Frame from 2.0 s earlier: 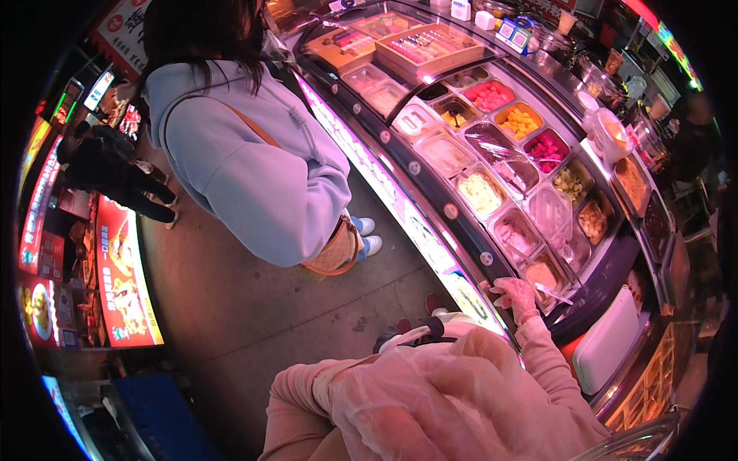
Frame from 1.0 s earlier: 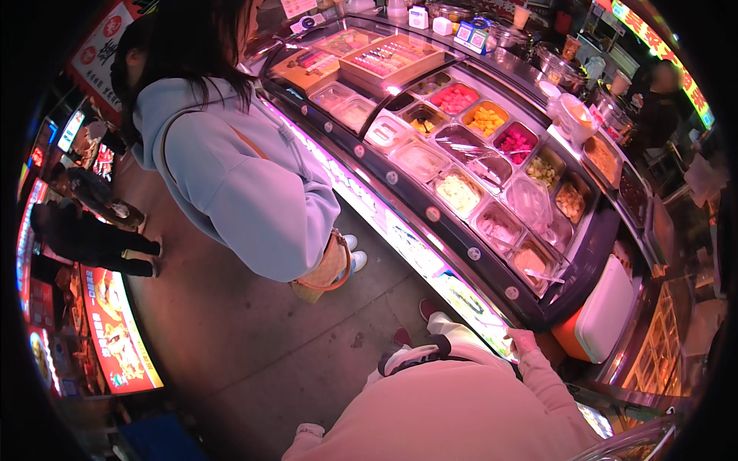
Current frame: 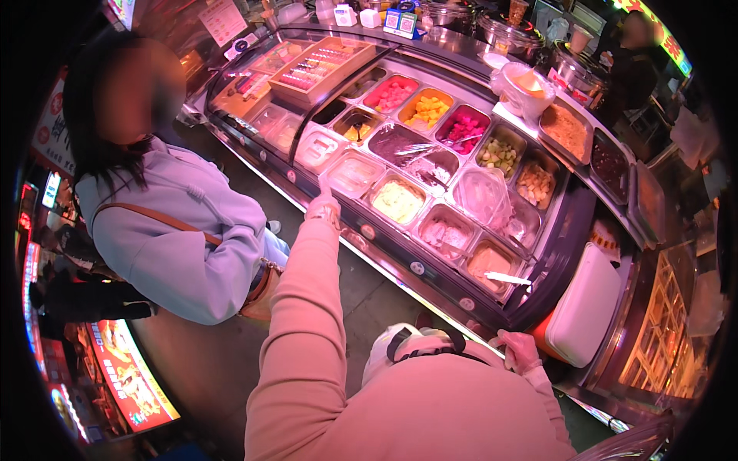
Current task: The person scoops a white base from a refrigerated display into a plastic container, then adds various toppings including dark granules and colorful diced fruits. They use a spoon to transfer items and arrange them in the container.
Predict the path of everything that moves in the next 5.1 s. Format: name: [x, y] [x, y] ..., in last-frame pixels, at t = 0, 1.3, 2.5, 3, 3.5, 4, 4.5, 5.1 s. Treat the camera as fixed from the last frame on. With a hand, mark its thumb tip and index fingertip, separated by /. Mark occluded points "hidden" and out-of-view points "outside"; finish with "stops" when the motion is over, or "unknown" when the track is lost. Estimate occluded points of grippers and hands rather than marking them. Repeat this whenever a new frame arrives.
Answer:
left hand: [337, 211]/[320, 185] [441, 78]/[448, 79] [543, 162]/[555, 142] [538, 199]/[556, 187] [522, 185]/[539, 169] [548, 299]/[576, 291] [445, 266]/[452, 253] [419, 263]/[408, 241]
right hand: [505, 332]/[496, 345] [519, 52]/[494, 33] [339, 212]/[342, 205] [291, 326]/[295, 321] [413, 289]/[413, 283] [381, 302]/[377, 284] [389, 303]/[388, 295] [395, 313]/[398, 313]

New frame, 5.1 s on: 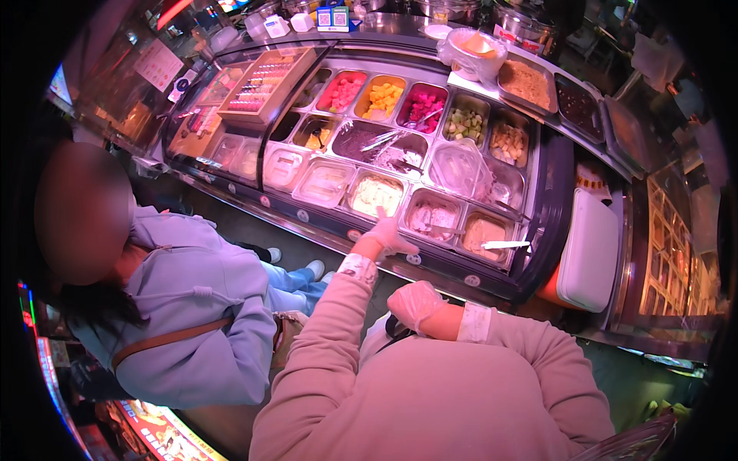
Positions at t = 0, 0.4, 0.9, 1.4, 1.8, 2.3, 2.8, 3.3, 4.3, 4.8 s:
white cooler lid: [589, 250] [589, 250] [589, 250] [589, 250] [589, 250] [589, 250] [589, 250] [608, 240] [641, 252] [641, 252]
left hand: [414, 253]/[398, 235] [417, 241]/[403, 232] [406, 288]/[394, 284] [383, 309]/[380, 308] [391, 285]/[375, 296] [383, 264]/[371, 283] [434, 237]/[429, 221] [557, 281]/[566, 266] [587, 232]/[586, 229] [595, 285]/[602, 275]
right hand: [405, 310]/[407, 309] [409, 307]/[411, 305] [487, 283]/[497, 289] [518, 273]/[521, 277] [511, 274]/[519, 282] [501, 280]/[510, 290] [574, 250]/[575, 243] [574, 244]/[576, 228] [606, 262]/[607, 266] [562, 271]/[562, 268]

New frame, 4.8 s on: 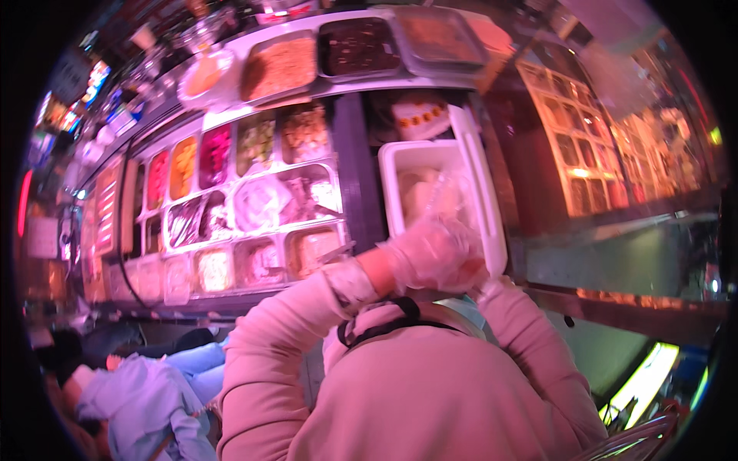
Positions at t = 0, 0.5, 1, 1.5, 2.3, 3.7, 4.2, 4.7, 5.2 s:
clear plastic wrap sheet: [438, 210] [437, 198] [436, 206] [443, 214] [445, 200] [429, 204] [432, 197] [425, 199] [457, 219]
white dough piece: hidden hidden hidden [470, 204] [450, 201] [444, 204] [452, 203] [485, 204] [529, 297]
left hand: [461, 252]/[467, 235] [439, 256]/[433, 253] [466, 230]/[463, 213] [458, 216]/[443, 200] [451, 187]/[453, 162] [459, 210]/[454, 207] [454, 213]/[453, 208] [460, 217]/[458, 194] [443, 230]/[445, 206]
right hand: [436, 232]/[436, 226] [443, 229]/[443, 226] [478, 203]/[474, 196] [480, 201]/[476, 191] [456, 204]/[447, 195] [477, 166]/[458, 174] [450, 201]/[448, 183] [491, 204]/[466, 183] [525, 296]/[530, 252]

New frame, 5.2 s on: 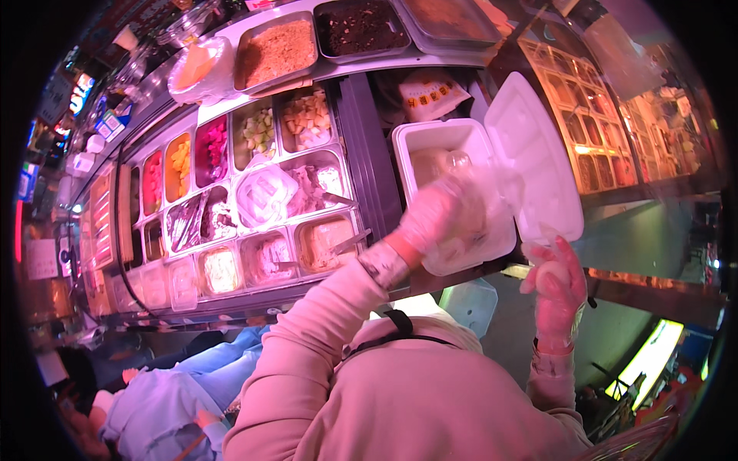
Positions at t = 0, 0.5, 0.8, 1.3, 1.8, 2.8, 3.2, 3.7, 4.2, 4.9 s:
white dough piece: [552, 279] [429, 270] [284, 235] [243, 263] [258, 247] [267, 249] [271, 259] [273, 261] [259, 254] [292, 200]
metal spatula: [338, 199] [338, 199] [338, 199] [338, 199] [338, 199] [313, 197] hidden hidden hidden [334, 207]
left hand: [459, 213]/[460, 188] [389, 217]/[422, 202] [277, 232]/[292, 210] [221, 266]/[246, 241] [260, 266]/[262, 234] [240, 250]/[264, 235] [267, 268]/[272, 251] [256, 267]/[272, 248] [234, 252]/[252, 236] [302, 195]/[305, 186]
right hand: [549, 278]/[551, 234] [434, 271]/[435, 229] [283, 224]/[273, 190] [242, 232]/[237, 242] [287, 207]/[274, 215] [302, 195]/[300, 189] [345, 187]/[349, 188] [342, 205]/[343, 203] [342, 184]/[344, 185] [329, 207]/[330, 220]

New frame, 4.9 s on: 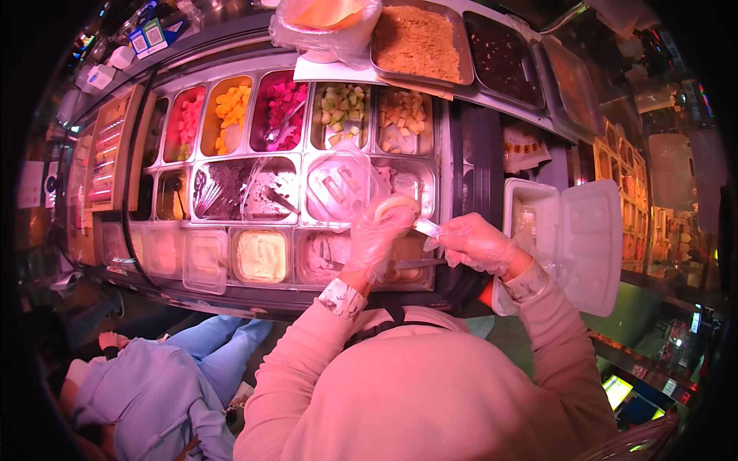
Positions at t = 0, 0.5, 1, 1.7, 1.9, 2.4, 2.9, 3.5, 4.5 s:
white dough piece: [394, 214] [370, 229] [357, 256] [349, 291] [345, 291] [342, 286] [333, 278] [325, 276] [338, 223]
metal spatula: [422, 227] [409, 261] [397, 288] [404, 286] [386, 298] [381, 284] [418, 229] [408, 206] [393, 253]
left hand: [411, 215]/[410, 203] [365, 215]/[381, 214] [354, 251]/[353, 226] [345, 295]/[340, 257] [344, 295]/[339, 262] [325, 279]/[340, 261] [318, 262]/[335, 259] [302, 263]/[325, 257] [367, 236]/[341, 199]
right hand: [438, 237]/[431, 247] [416, 272]/[406, 277] [397, 295]/[389, 299] [424, 304]/[412, 305] [404, 309]/[388, 305] [415, 294]/[389, 303] [430, 263]/[427, 254] [420, 213]/[421, 215] [406, 267]/[395, 275]

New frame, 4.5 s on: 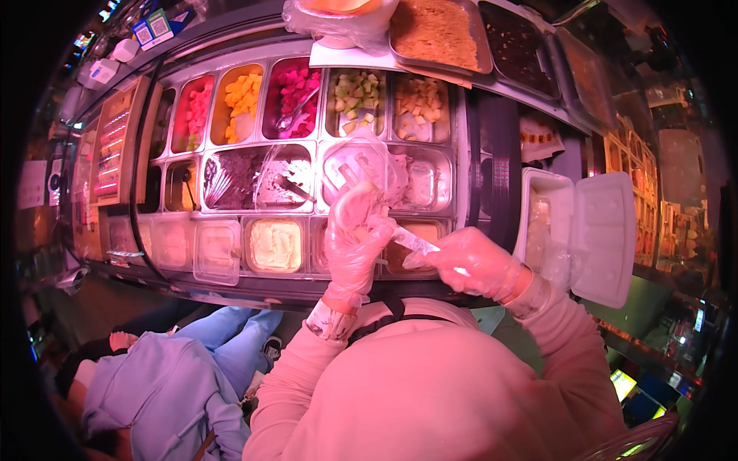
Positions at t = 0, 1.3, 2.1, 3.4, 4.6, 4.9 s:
white dough piece: [359, 211] [313, 243] [264, 276] [251, 229] [256, 258] [239, 256]
metal spatula: [415, 242] [452, 210] hidden hidden hidden hidden
metal spatula: [296, 190] [296, 190] [289, 185] [279, 212] [275, 281] [254, 296]
left hand: [388, 225]/[361, 186] [331, 243]/[321, 225] [268, 276]/[270, 255] [250, 222]/[254, 208] [271, 254]/[263, 238] [262, 264]/[231, 226]
right hand: [428, 256]/[416, 264] [449, 196]/[452, 202] [296, 180]/[300, 178] [307, 214]/[320, 231] [298, 296]/[311, 308] [273, 303]/[288, 318]

